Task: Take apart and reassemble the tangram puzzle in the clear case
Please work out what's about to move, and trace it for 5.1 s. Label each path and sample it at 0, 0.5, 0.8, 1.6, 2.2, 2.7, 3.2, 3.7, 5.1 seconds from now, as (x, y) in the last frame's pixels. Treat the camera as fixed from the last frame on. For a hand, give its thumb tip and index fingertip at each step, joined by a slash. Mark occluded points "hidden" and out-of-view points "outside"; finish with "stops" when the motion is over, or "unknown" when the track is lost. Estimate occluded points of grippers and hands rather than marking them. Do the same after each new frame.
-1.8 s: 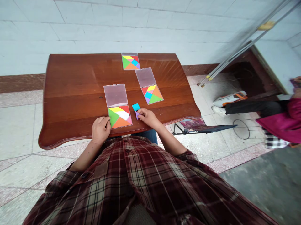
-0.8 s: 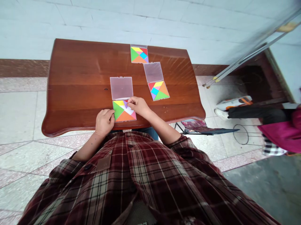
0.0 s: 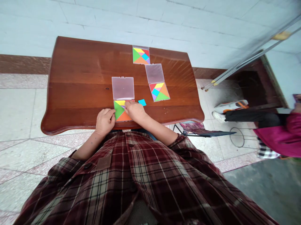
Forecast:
blue square tangram piece: (142, 103) (142, 103) (142, 103) (142, 103) (142, 102) (132, 109) stops
right hand: (126, 107)/(126, 106) (130, 108)/(128, 109) (132, 107)/(129, 107) (131, 104)/(129, 106) (140, 105)/(144, 100) (133, 112)/(131, 102) (131, 112)/(129, 103) (131, 110)/(131, 102) (132, 113)/(130, 110)

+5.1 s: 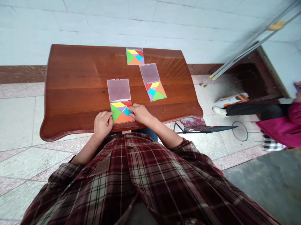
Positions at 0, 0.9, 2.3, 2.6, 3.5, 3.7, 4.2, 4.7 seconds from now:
left hand: (111, 117)/(114, 115) (111, 117)/(114, 115) (111, 117)/(114, 115) (111, 117)/(114, 115) (110, 117)/(113, 115) (110, 117)/(113, 115) (116, 125)/(108, 110) (115, 122)/(109, 108)
right hand: (130, 114)/(128, 111) (128, 109)/(125, 108) (133, 107)/(129, 105) (133, 108)/(129, 105) (144, 110)/(141, 108) (143, 110)/(139, 109) (141, 110)/(137, 109) (152, 95)/(161, 87)

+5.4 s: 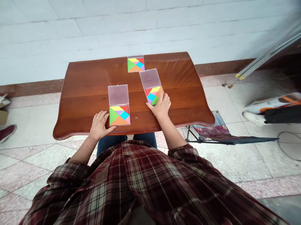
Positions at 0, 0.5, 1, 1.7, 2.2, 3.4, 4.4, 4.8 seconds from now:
right hand: (147, 101)/(161, 93) (147, 101)/(161, 92) (149, 99)/(164, 93) (154, 100)/(167, 93) (158, 99)/(167, 94) (129, 125)/(129, 118) (125, 123)/(128, 114) (127, 121)/(129, 114)

